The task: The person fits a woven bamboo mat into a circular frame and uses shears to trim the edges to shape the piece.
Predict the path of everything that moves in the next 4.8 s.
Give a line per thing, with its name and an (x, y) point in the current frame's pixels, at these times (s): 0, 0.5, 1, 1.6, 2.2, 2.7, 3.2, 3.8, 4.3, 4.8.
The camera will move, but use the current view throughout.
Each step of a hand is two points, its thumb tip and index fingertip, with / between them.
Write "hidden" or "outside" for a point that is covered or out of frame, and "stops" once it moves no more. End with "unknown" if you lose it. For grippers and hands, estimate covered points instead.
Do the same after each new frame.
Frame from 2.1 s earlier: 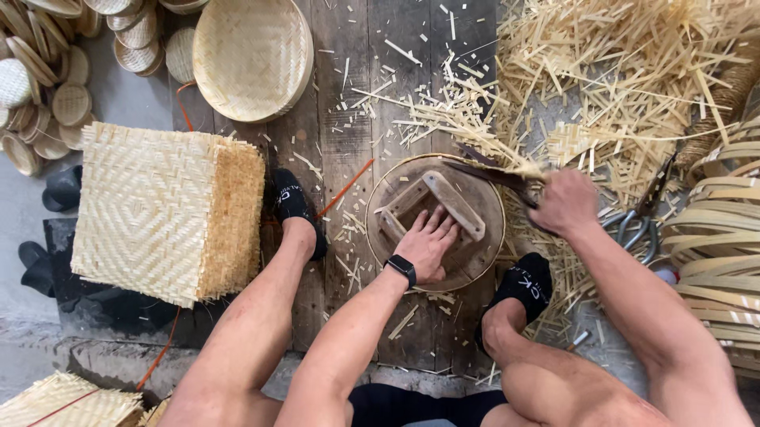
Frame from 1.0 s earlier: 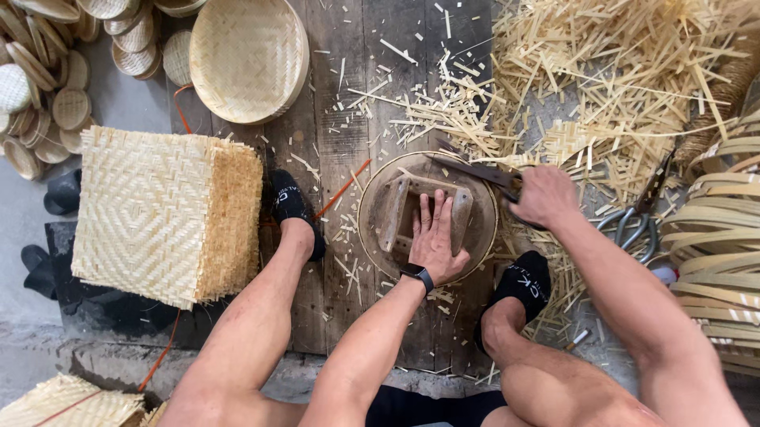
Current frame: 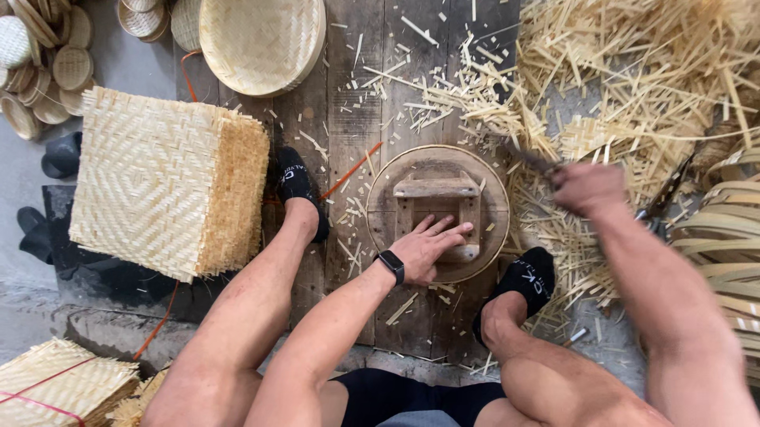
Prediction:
large black shears: (546, 168) (604, 162) stops
round wooden mold with handle frame: (437, 213) (438, 221) (438, 221) (439, 219) (445, 212) (446, 190) (450, 197) (511, 182) (552, 163) (510, 226)
round woven bamboo tray: (437, 215) (433, 211) (449, 203) (440, 217) (427, 223) (436, 197) (438, 213) (606, 234) (703, 220) (466, 154)
left hand: (429, 270)/(461, 244) (489, 171)/(485, 154) (491, 175)/(479, 167) (391, 178)/(382, 172) (382, 226)/(382, 229) (425, 251)/(419, 251) (386, 200)/(385, 201) (463, 210)/(453, 186) (532, 199)/(519, 149) (390, 113)/(388, 108)
right hand: (556, 186)/(566, 195) (528, 213)/(545, 204) (501, 213)/(506, 216) (499, 239)/(504, 234) (505, 232)/(509, 230) (506, 226)/(512, 228) (481, 215)/(488, 205) (589, 161)/(545, 155) (536, 153)/(518, 144) (563, 208)/(523, 207)

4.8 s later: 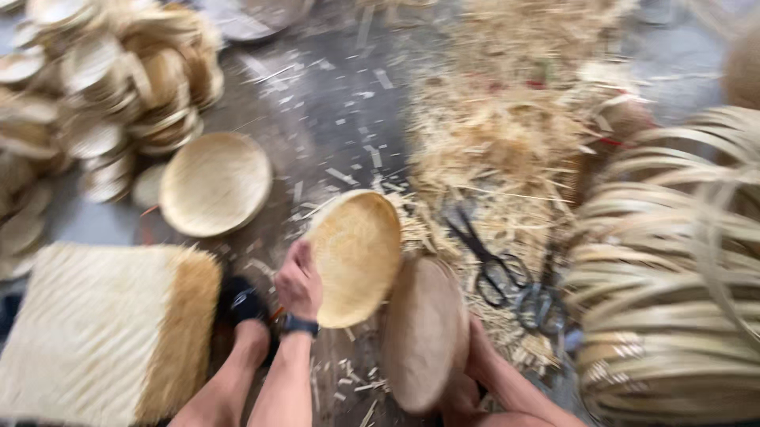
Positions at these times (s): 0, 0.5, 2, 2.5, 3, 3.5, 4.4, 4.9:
round wooden mold with handle frame: (424, 332) (446, 355) (384, 279) (384, 279) (384, 279) hidden hidden hidden
round woven bamboo tray: (351, 257) (344, 272) (215, 149) (215, 149) (215, 149) hidden hidden hidden
square woven bamboo mat: (83, 332) (83, 332) (64, 364) outside outside (376, 297) (381, 278) (374, 276)
left hand: (307, 246)/(306, 245) (340, 327)/(352, 328) (137, 405)/(140, 401) outside outside (357, 366)/(367, 349) (325, 300)/(311, 301) (319, 308)/(310, 304)
right hand: (458, 308)/(431, 314) (474, 326)/(452, 331) (438, 319)/(431, 328) (443, 320)/(436, 329) (444, 321)/(438, 328) (458, 288)/(452, 279) (383, 326)/(380, 292) (379, 326)/(373, 292)

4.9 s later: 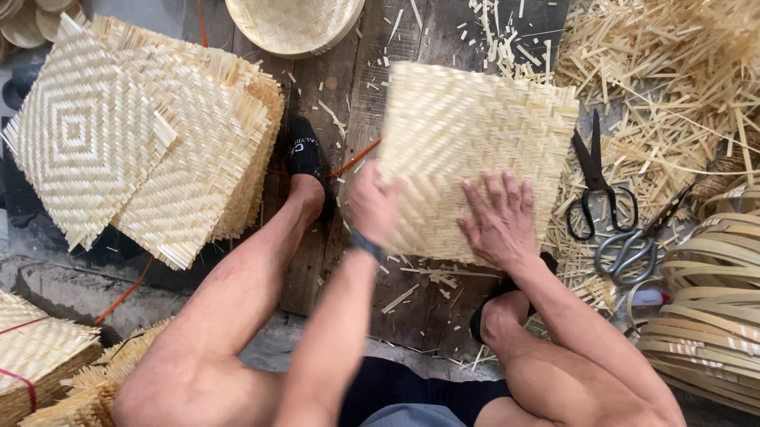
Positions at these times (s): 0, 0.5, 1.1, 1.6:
left hand: (399, 178)/(389, 171) (396, 170)/(372, 142) (464, 238)/(468, 176) (487, 218)/(474, 153)
right hand: (459, 220)/(467, 182) (460, 218)/(469, 181) outside outside

